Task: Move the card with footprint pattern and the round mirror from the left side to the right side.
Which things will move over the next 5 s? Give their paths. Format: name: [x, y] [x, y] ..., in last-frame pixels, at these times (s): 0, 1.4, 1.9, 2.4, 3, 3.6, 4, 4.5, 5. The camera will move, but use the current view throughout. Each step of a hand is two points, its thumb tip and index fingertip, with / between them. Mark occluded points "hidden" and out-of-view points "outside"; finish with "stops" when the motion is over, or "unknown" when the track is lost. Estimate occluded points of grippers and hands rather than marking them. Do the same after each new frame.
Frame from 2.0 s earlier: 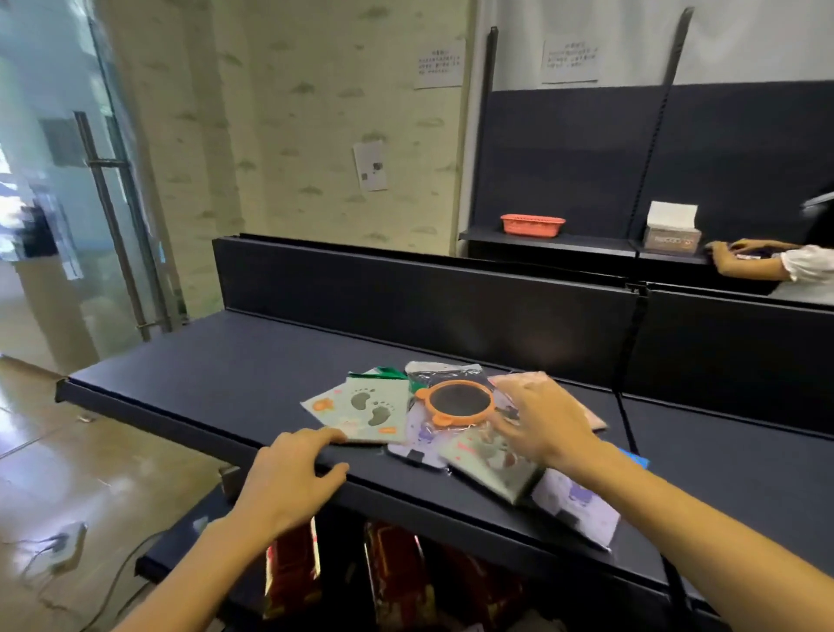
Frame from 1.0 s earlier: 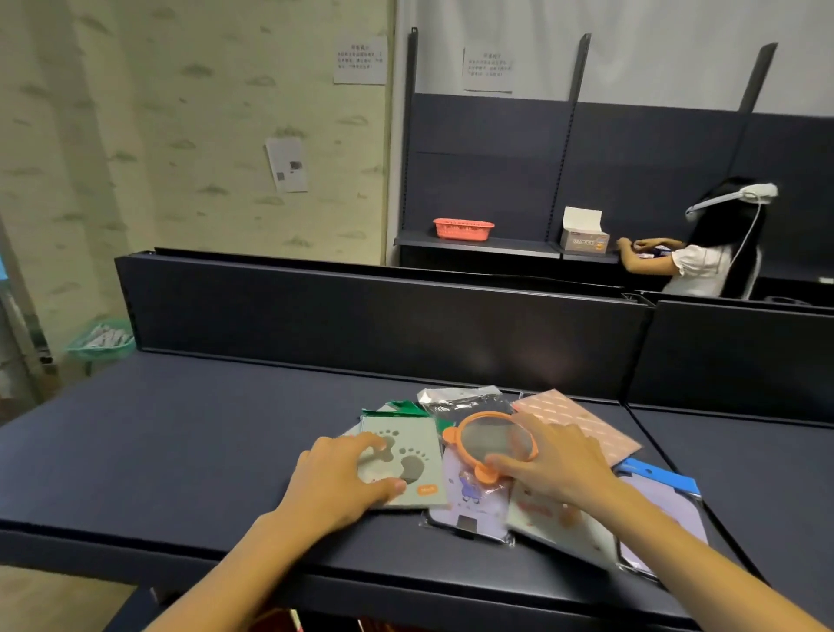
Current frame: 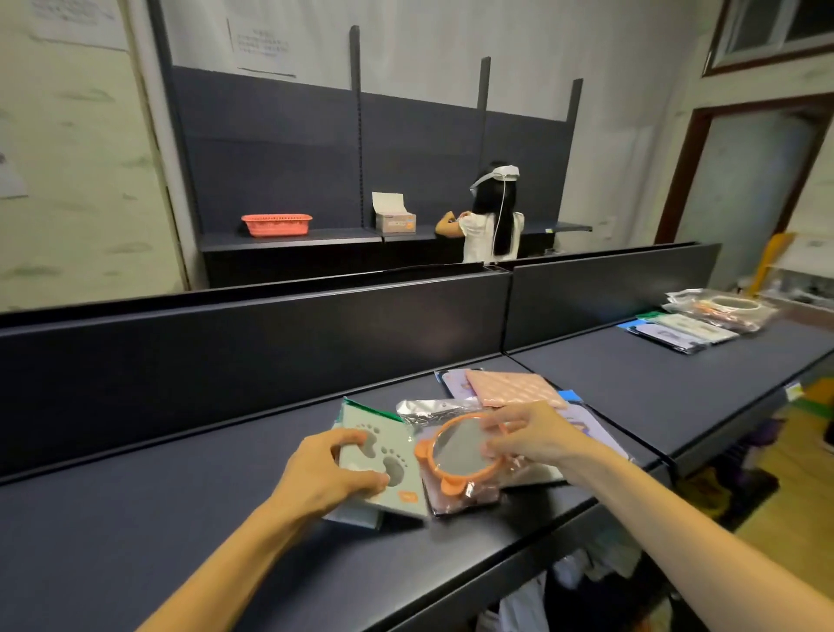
green footprint card with orange label: [382, 459] [626, 379] [675, 344] [734, 348] [701, 323] [681, 329] [699, 324] stops
orange round mirror in clear bag: [463, 450] [724, 373] [771, 347] [826, 335] [765, 300] [726, 294] [722, 301] [711, 302] [711, 302]
left hand: [386, 482]/[371, 443] [654, 394]/[632, 362] [700, 355]/[689, 331] [774, 352]/[747, 333] [735, 324]/[718, 312] [716, 321]/[695, 318] [746, 307]/[706, 307] [738, 306]/[717, 297] [786, 315]/[736, 312]
right hand: [486, 457]/[479, 430] [749, 373]/[741, 347] [791, 344]/[788, 326] outside [791, 294]/[783, 278] [752, 288]/[746, 275] [751, 290]/[742, 278] [753, 288]/[735, 281] [769, 291]/[749, 277]

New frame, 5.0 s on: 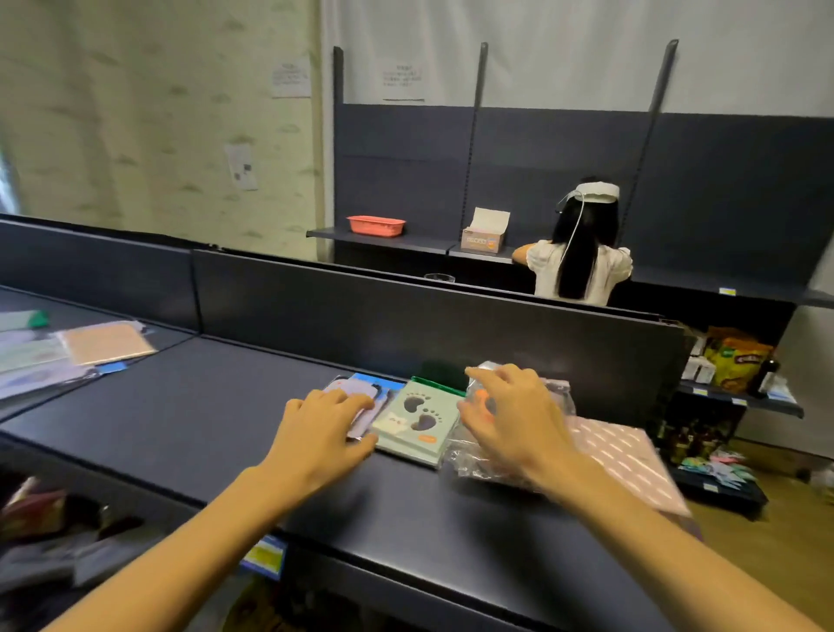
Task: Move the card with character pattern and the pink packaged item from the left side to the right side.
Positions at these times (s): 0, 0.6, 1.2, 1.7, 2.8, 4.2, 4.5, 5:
green footprint card with heart: [16, 321] [16, 321] [16, 321] [16, 321] outside outside outside outside
left hand: [378, 433]/[375, 400] [160, 425]/[174, 390] outside outside outside outside outside outside
right hand: [461, 396]/[466, 361] [254, 396]/[269, 353] [39, 389]/[72, 345] [52, 347]/[77, 323] outside outside outside outside

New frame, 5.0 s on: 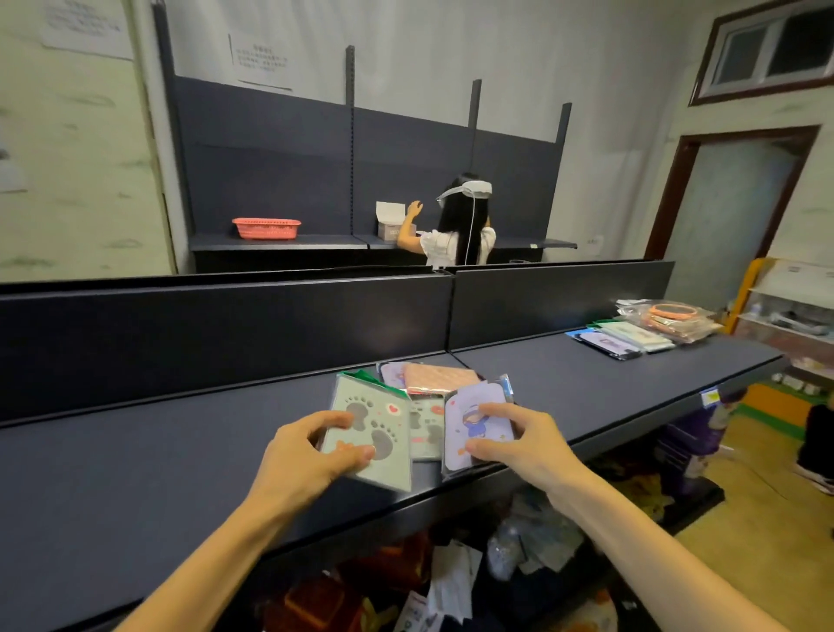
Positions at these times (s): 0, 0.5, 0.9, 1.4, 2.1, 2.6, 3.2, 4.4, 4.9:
green footprint card with heart: [370, 431] [538, 418] [584, 381] [617, 359] [650, 341] [639, 329] stops
purple cartoon character card: [476, 425] [647, 416] [682, 385] [702, 360] [722, 330] [696, 301] [673, 316] [612, 340] [612, 340]
left hand: [372, 451]/[356, 421] [548, 430]/[534, 404] [591, 391]/[582, 374] [634, 368]/[622, 354] [673, 350]/[658, 337] [662, 327]/[642, 321] [672, 342]/[641, 341] [624, 345]/[587, 343] [656, 401]/[610, 403]
right hand: [466, 449]/[473, 416] [648, 429]/[647, 407] [681, 395]/[680, 379] [710, 369]/[706, 354] [734, 339]/[726, 325] [706, 309]/[701, 296] [692, 322]/[680, 308] [628, 330]/[615, 315] [629, 365]/[604, 347]

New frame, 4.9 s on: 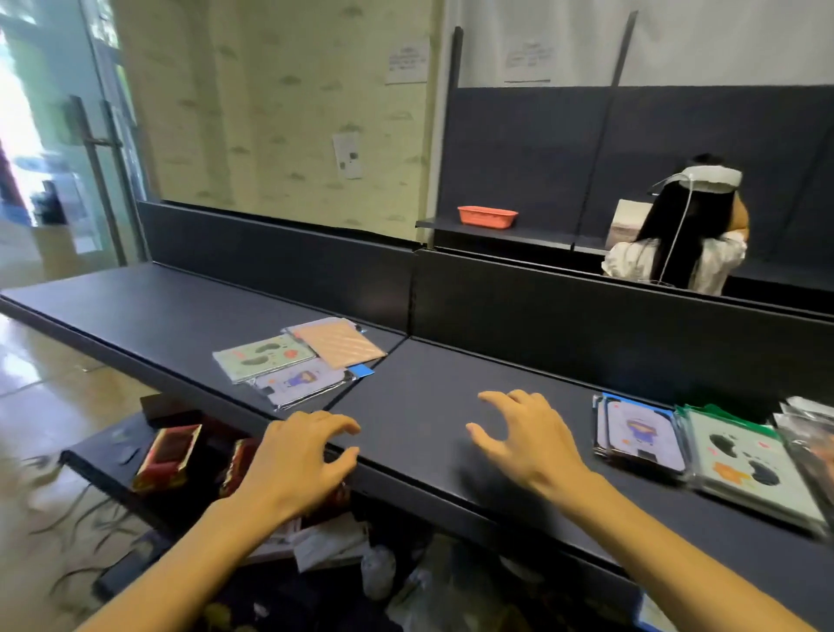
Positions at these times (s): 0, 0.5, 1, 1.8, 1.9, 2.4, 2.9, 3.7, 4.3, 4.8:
green footprint card with orange dots: [262, 356] [262, 356] [262, 356] [262, 356] [259, 360] [234, 363] [214, 363] [217, 381] [340, 427] [499, 394]
purple cartoon character card: [301, 381] [301, 381] [301, 381] [301, 381] [299, 382] [267, 367] [238, 381] [221, 414] [382, 499] [614, 455]
left hand: [359, 445]/[361, 428] [196, 418]/[218, 402] [178, 380]/[200, 372] [243, 355]/[257, 344] [239, 355]/[252, 343] [216, 360]/[233, 341] [196, 360]/[218, 345] [202, 379]/[218, 361] [328, 423]/[343, 399] [488, 397]/[496, 374]
right hand: [467, 420]/[478, 386] [323, 393]/[344, 361] [303, 378]/[325, 353] [315, 348]/[339, 339] [297, 354]/[325, 350] [250, 367]/[285, 362] [224, 382]/[272, 378] [238, 434]/[261, 420] [410, 533]/[446, 504] [637, 488]/[659, 465]

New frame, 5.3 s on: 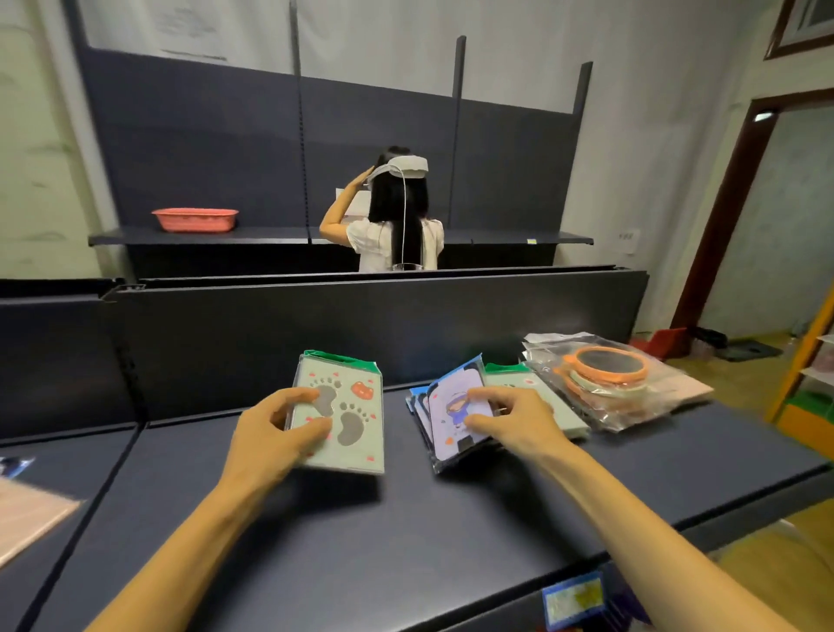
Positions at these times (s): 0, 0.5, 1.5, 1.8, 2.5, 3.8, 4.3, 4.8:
green footprint card with orange dots: [338, 414] [377, 417] [544, 393] [549, 398] [522, 401] stops
pink quilted packaged item: [29, 515] [29, 515] [29, 515] [29, 515] [29, 515] [29, 515] outside outside
left hand: [327, 424]/[321, 398] [371, 428]/[361, 403] [551, 394]/[537, 376] [558, 389]/[532, 378] [511, 441]/[453, 406] outside outside outside
right hand: [470, 427]/[462, 404] [477, 411]/[472, 389] [660, 362]/[640, 343] [660, 357]/[641, 332] [569, 403]/[541, 361] outside/[27, 511] outside outside

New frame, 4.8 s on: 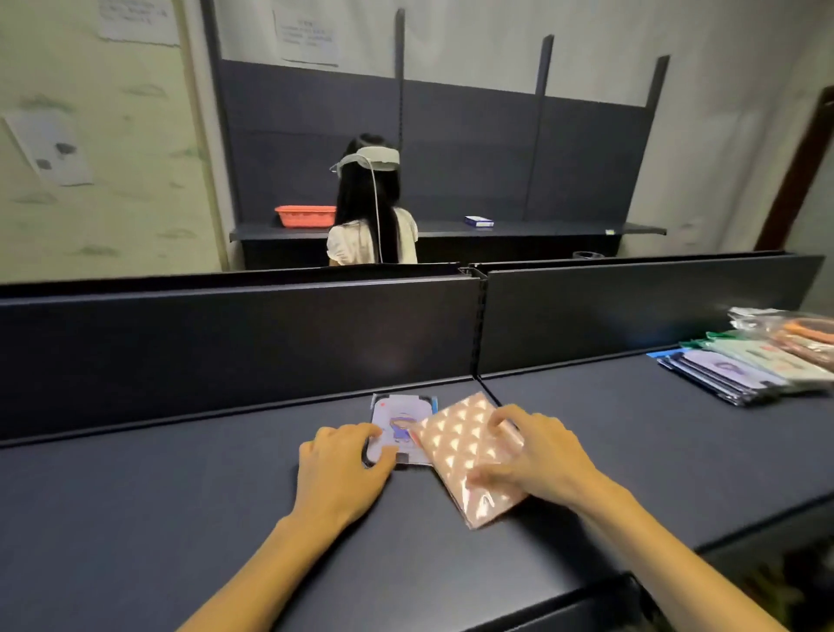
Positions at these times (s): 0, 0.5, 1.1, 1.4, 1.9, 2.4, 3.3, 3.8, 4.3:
purple cartoon character card: [400, 427] [407, 436] [403, 450] [416, 452] [594, 459] [713, 453] [743, 357] [753, 363] [753, 363]
pink quilted packaged item: [472, 456] [503, 459] [497, 464] [510, 468] [765, 480] outside [828, 352] outside outside
left hand: [391, 443]/[382, 434] [407, 460]/[387, 425] [414, 483]/[408, 446] [430, 483]/[427, 453] [610, 498]/[600, 455] [744, 481]/[713, 443] [766, 361]/[744, 354] [819, 364]/[774, 347] outside
right hand: [467, 474]/[486, 428] [513, 455]/[520, 439] [513, 465]/[514, 439] [526, 474]/[526, 442] [796, 490]/[786, 448] outside outside outside outside

